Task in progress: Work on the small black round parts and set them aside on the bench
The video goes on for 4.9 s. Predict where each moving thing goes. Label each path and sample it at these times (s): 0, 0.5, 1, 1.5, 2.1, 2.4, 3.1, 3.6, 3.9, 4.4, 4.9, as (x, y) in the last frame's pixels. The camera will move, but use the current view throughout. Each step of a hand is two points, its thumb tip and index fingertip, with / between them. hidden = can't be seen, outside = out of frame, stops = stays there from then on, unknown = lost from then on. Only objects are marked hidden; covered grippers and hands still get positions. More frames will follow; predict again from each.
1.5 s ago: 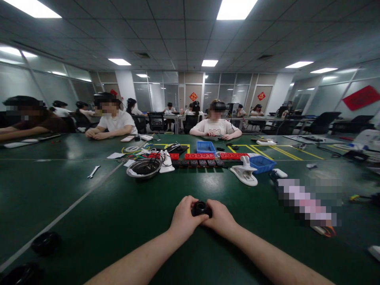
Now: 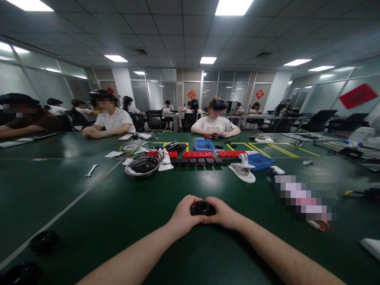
left hand: (205, 219)/(203, 204) (204, 215)/(201, 202) (204, 217)/(205, 202) (204, 217)/(204, 202) (205, 218)/(203, 204) (203, 213)/(199, 202) (204, 217)/(205, 199) (204, 217)/(205, 201) (206, 220)/(204, 204) (203, 211)/(197, 202) (204, 219)/(199, 205)
right hand: (204, 223)/(205, 210) (200, 217)/(203, 205) (207, 222)/(199, 208) (208, 220)/(201, 209) (207, 222)/(205, 210) (202, 214)/(206, 209) (206, 221)/(200, 209) (207, 221)/(201, 210) (205, 224)/(206, 211) (199, 215)/(206, 211) (202, 210)/(201, 191)

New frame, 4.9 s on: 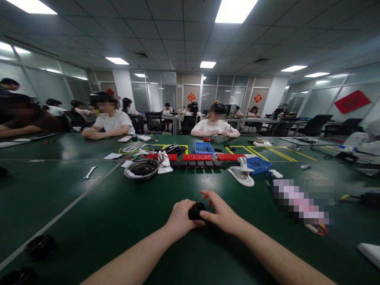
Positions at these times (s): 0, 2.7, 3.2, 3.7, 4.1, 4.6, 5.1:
black round flanged housing: (195, 212) (194, 210) (192, 210) (194, 218) (221, 245) (333, 269) (339, 257)
small black threaded collar: (200, 208) (209, 208) stops
left hand: (203, 223)/(198, 208) (201, 220)/(194, 206) (198, 224)/(195, 205) (193, 230)/(191, 219) (190, 207)/(191, 207) (192, 211)/(192, 212) (193, 213)/(192, 211)

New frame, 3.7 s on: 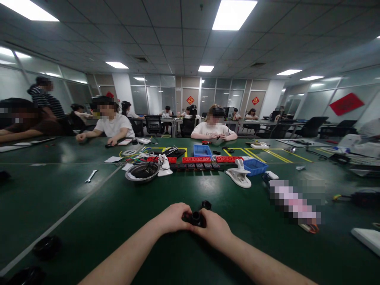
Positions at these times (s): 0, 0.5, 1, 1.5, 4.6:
black round flanged housing: (194, 219) (218, 243) (320, 263) (321, 249) (321, 249)
left hand: (192, 229)/(191, 219) (189, 208)/(190, 208) (192, 212)/(192, 212) stops
right hand: (193, 228)/(200, 221) (216, 257)/(215, 242) (318, 264)/(315, 257) (328, 242)/(329, 235) unknown

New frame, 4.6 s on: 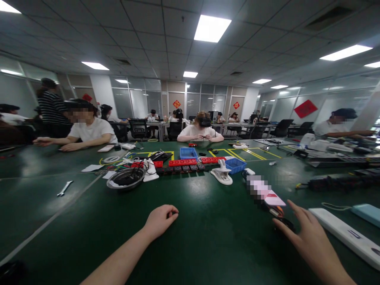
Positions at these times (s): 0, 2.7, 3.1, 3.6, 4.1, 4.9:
black round housing with collar: hidden hidden (173, 212) (179, 207) stops

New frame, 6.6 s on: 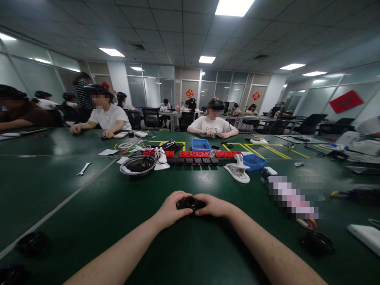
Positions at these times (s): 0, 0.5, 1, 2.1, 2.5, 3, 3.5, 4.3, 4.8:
right hand: (197, 215)/(190, 206) (194, 219)/(194, 206) (191, 220)/(189, 199) (196, 219)/(194, 208) (191, 217)/(195, 207) (193, 220)/(187, 202) (197, 216)/(191, 208) (190, 217)/(188, 198) (198, 216)/(191, 208)

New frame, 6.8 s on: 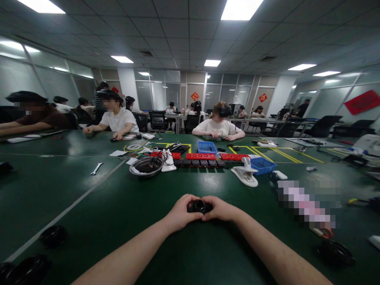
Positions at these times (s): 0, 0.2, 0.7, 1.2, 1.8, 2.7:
right hand: (203, 221)/(200, 210) (200, 220)/(202, 208) (199, 222)/(194, 203) (204, 220)/(198, 211) (204, 220)/(196, 209) (203, 223)/(195, 209)

